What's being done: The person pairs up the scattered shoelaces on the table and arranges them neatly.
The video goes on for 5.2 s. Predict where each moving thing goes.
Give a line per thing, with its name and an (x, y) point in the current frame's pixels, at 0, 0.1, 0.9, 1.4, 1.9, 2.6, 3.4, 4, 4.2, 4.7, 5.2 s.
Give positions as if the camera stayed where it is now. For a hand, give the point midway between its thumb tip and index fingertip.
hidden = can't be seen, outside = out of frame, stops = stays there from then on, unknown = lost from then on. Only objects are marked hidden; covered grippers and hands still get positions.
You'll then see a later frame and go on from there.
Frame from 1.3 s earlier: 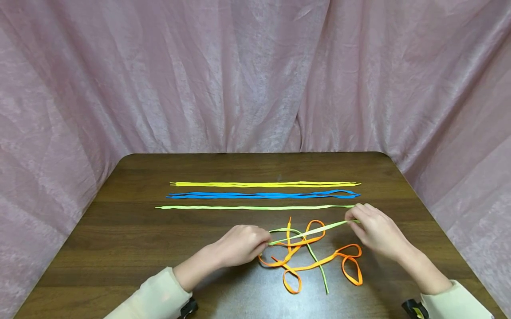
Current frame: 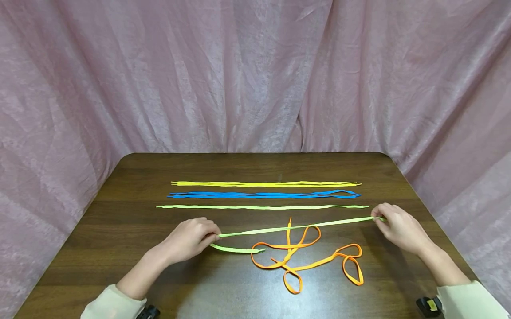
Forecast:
light green shoelace: (267, 230) (268, 229) (269, 219) (268, 220) (267, 220) (266, 215) (264, 209) stops
left hand: (217, 237) (212, 234) (172, 221) (158, 220) (156, 221) (158, 213) (159, 206) (159, 207) (160, 207) (160, 208) (164, 206)
right hand: (371, 219) (371, 220) (368, 217) (371, 218) (371, 219) (367, 213) (360, 207) (358, 207) (358, 208) (356, 209) (348, 205)

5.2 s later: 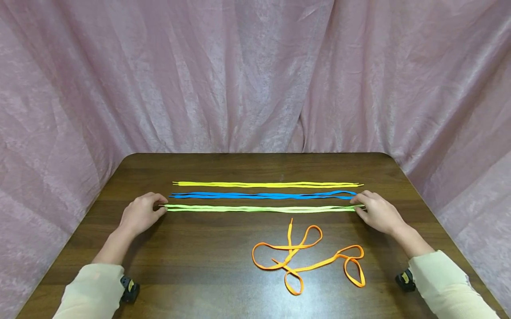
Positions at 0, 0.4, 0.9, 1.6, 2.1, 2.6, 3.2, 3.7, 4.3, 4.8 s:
orange shoelace: (294, 250) (294, 250) (294, 250) (294, 249) (293, 249) (287, 242) (289, 240) (289, 237) (274, 240) (254, 244)
left hand: (165, 206) (186, 208) (216, 214) (241, 224) (254, 225) (274, 228) (280, 232) (274, 232) (265, 228) (242, 227)
right hand: (349, 206) (325, 210) (296, 222) (289, 231) (287, 228) (284, 218) (286, 211) (294, 211) (308, 209) (319, 208)

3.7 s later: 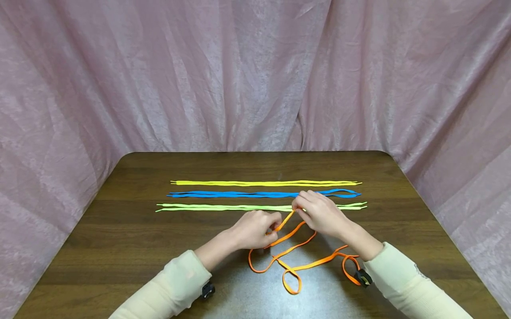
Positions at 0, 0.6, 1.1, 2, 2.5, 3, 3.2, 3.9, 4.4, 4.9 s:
orange shoelace: (287, 236) (272, 239) (252, 242) (251, 222) (258, 219) (262, 218) stops
left hand: (272, 231) (262, 227) (240, 226) (202, 230) (182, 223) (170, 218) (166, 217) (157, 218) stops
right hand: (292, 210) (306, 208) (317, 207) (345, 210) (353, 214) (361, 215) (364, 215) stops

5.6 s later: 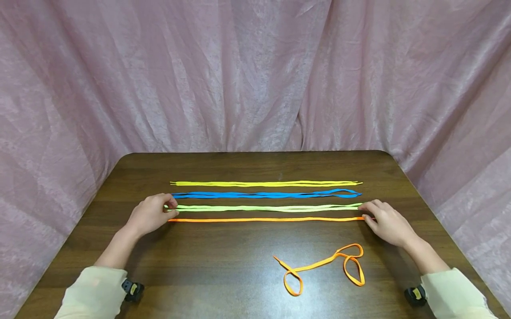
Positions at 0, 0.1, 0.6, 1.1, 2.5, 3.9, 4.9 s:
orange shoelace: (329, 260) (329, 260) (329, 260) (329, 260) (323, 259) (306, 252) (280, 242)
left hand: (176, 209) (184, 209) (230, 219) (266, 241) (270, 253) (217, 238) (166, 234)
right hand: (357, 213) (355, 213) (346, 223) (347, 237) (342, 254) (350, 239) (365, 233)

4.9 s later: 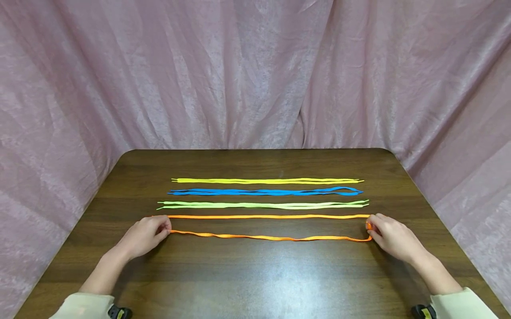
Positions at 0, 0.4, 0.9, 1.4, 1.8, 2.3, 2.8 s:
orange shoelace: (281, 239) (270, 234) (266, 229) (264, 223) (263, 219) stops
left hand: (168, 231) (161, 230) (155, 228) (154, 222) (154, 218) stops
right hand: (366, 230) (369, 230) (371, 227) (368, 220) (366, 216) stops

